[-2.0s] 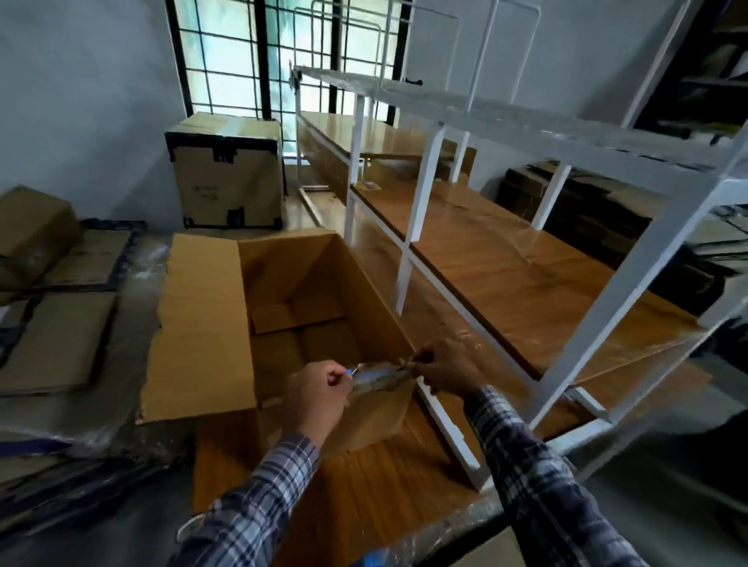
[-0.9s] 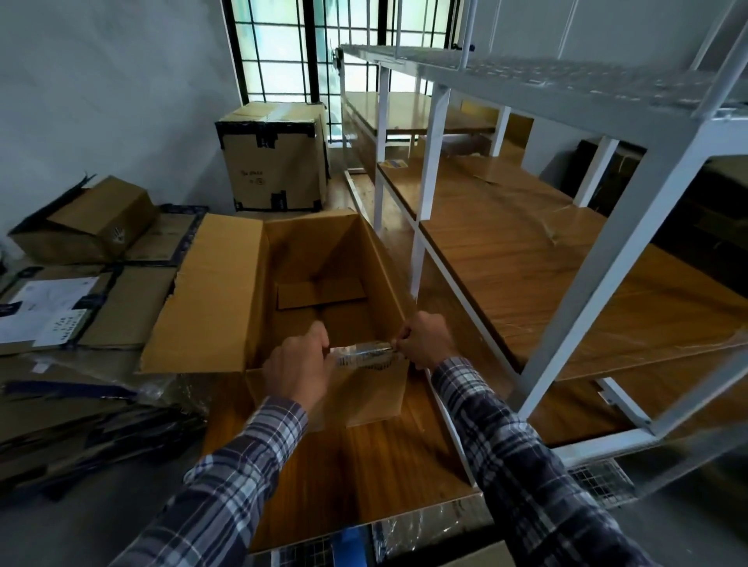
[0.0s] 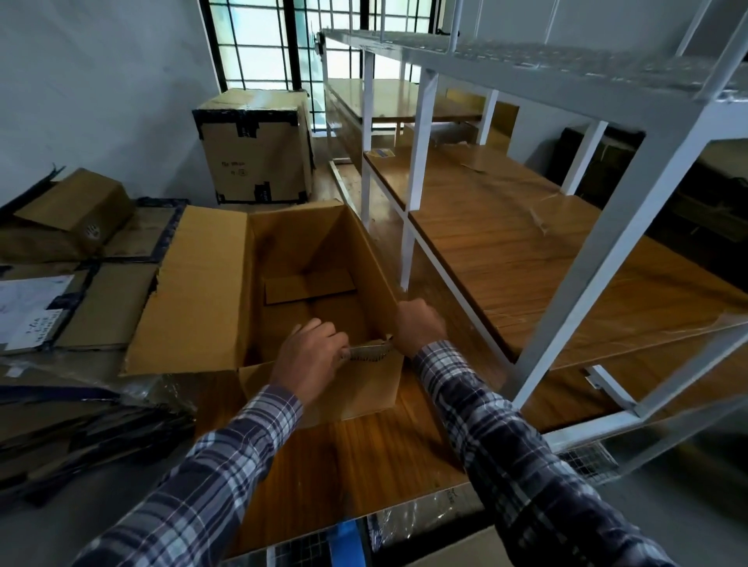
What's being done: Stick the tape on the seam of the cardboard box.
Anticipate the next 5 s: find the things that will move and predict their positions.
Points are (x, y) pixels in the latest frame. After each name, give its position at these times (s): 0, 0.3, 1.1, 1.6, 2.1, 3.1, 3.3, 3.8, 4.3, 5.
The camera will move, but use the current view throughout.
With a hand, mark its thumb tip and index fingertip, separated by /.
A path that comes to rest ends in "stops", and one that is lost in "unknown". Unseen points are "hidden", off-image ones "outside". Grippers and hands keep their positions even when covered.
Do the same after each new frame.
strip of clear tape: (368, 350) (354, 353) (361, 353) (363, 355) (364, 353) (361, 353) (361, 352) (352, 353) (340, 355) (339, 355)
left hand: (346, 348)/(345, 351) (338, 351)/(343, 348) (351, 350)/(352, 348) (346, 354)/(345, 354) (349, 353)/(352, 353) (354, 354)/(362, 348) (355, 349)/(361, 343) (332, 356)/(339, 354) (317, 352)/(321, 351) (318, 356)/(322, 340)
right hand: (398, 326)/(401, 325) (360, 339)/(357, 338) (369, 350)/(371, 346) (382, 349)/(382, 350) (382, 347)/(381, 350) (366, 358)/(356, 350) (363, 354)/(356, 351) (378, 352)/(372, 348) (381, 352)/(369, 349) (363, 356)/(358, 330)

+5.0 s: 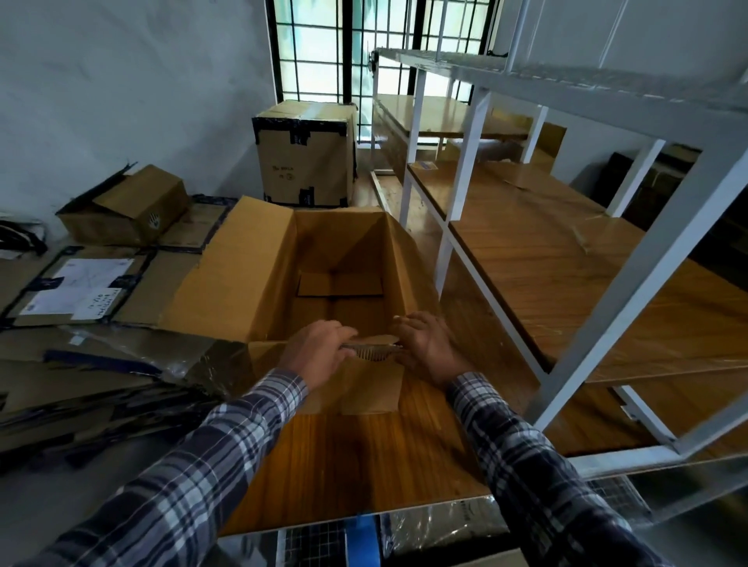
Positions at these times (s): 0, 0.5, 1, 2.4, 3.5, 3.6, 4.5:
left hand: (353, 349)/(358, 334) (361, 347)/(367, 345) (343, 346)/(350, 343) (339, 347)/(346, 349) (340, 349)/(349, 348) (341, 348)/(350, 349) (337, 350)/(345, 339)
right hand: (395, 355)/(392, 329) (377, 350)/(368, 344) (407, 361)/(395, 349) (389, 354)/(381, 350) (375, 354)/(370, 351) (378, 359)/(374, 357) (373, 362)/(371, 342)

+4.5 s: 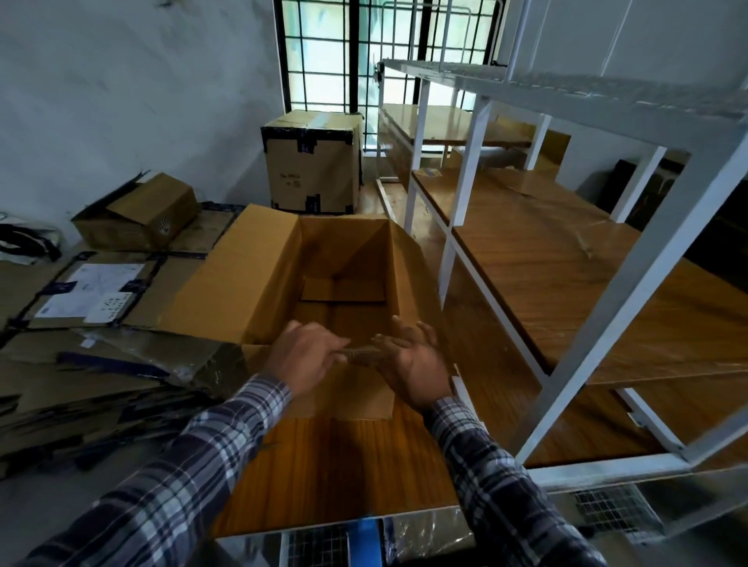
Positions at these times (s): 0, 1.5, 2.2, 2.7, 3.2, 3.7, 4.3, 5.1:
left hand: (340, 351)/(349, 341) (350, 355)/(359, 345) (337, 350)/(343, 351) (328, 351)/(335, 346) (347, 351)/(351, 357) (324, 353)/(337, 350) (317, 350)/(324, 350) (339, 354)/(348, 354)
right hand: (376, 364)/(374, 345) (368, 365)/(371, 351) (384, 360)/(380, 355) (393, 360)/(389, 360) (367, 361)/(368, 358) (386, 372)/(378, 359) (401, 374)/(382, 351) (371, 362)/(368, 356)

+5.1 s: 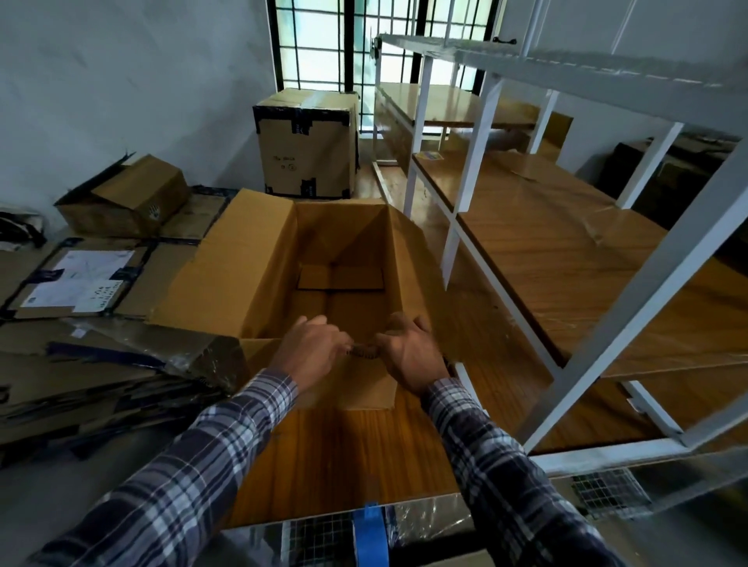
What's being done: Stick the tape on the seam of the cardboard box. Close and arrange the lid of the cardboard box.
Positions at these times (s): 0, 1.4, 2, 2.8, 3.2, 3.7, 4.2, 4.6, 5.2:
brown cardboard box with torn flaps: (333, 299) (332, 298) (328, 295) (329, 299) (321, 300) (290, 305) (260, 300) (269, 283) (285, 261)
strip of clear tape: (365, 350) (362, 348) (361, 346) (358, 351) (352, 347) (382, 329) stops
left hand: (344, 346)/(353, 345) (348, 343)/(350, 342) (338, 340)/(337, 341) (321, 342)/(323, 344) (313, 341)/(324, 334) (259, 319)/(261, 307) (170, 326)/(191, 299) (197, 307)/(220, 300) (319, 308)/(326, 315)
right hand: (376, 354)/(373, 347) (377, 349)/(375, 342) (389, 347)/(388, 345) (402, 362)/(394, 351) (400, 356)/(394, 348) (298, 358)/(302, 331) (247, 353)/(244, 339) (320, 348)/(316, 340) (315, 334)/(360, 327)

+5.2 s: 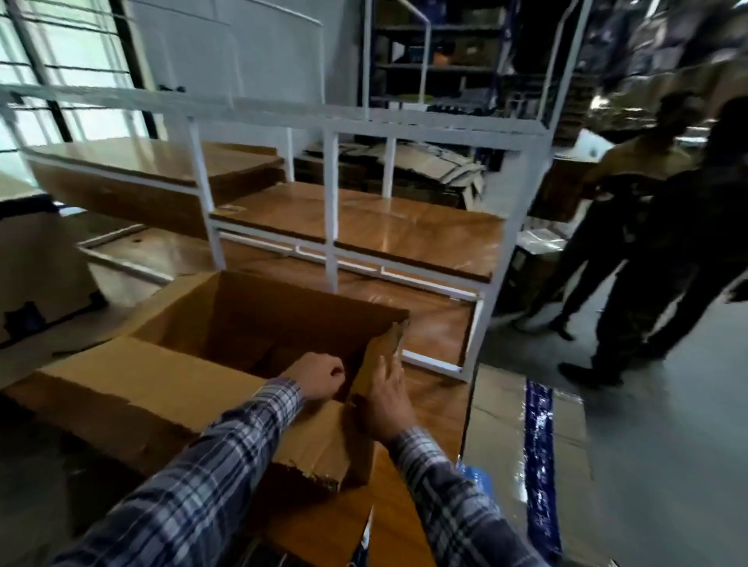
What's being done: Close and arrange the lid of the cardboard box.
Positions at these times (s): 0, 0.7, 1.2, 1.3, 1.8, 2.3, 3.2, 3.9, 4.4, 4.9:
brown cardboard box with torn flaps: (251, 372) (238, 368) (244, 367) (244, 368) (244, 369) (248, 367) (223, 370) (234, 354) (214, 348) (199, 361)
left hand: (342, 372)/(341, 377) (357, 373)/(352, 392) (347, 348)/(326, 358) (344, 347)/(327, 358) (339, 339)/(330, 347) (331, 341)/(326, 344) (180, 289)/(175, 313) (157, 264)/(166, 269) unknown
right hand: (357, 395)/(384, 356) (356, 394)/(373, 373) (346, 387)/(394, 369) (343, 387)/(394, 370) (342, 387)/(393, 369) (343, 385)/(391, 367) (230, 359)/(237, 343) (236, 325)/(264, 294) (201, 364)/(215, 347) (185, 360)/(199, 353)

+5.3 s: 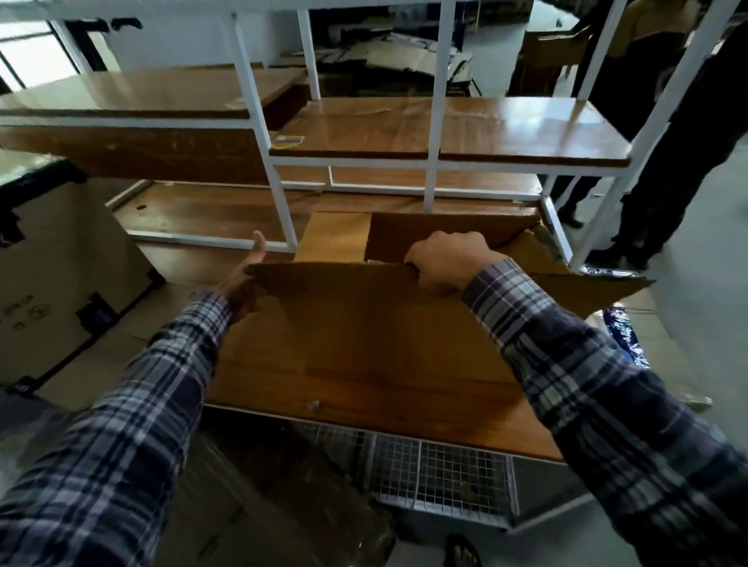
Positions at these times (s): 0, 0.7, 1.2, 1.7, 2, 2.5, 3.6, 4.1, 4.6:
brown cardboard box with torn flaps: (403, 298) (421, 283) (434, 293) (439, 297) (434, 313) (429, 331) (422, 326) (424, 282) (422, 259)
left hand: (263, 231)/(268, 254) (356, 253)/(336, 221) (360, 219)/(320, 209) (353, 226)/(322, 219) (340, 229)/(310, 232) (307, 268)/(299, 251) (349, 301)/(341, 283) (357, 261)/(350, 249) (361, 234)/(352, 226)
right hand: (421, 276)/(410, 266) (421, 259)/(460, 213) unknown

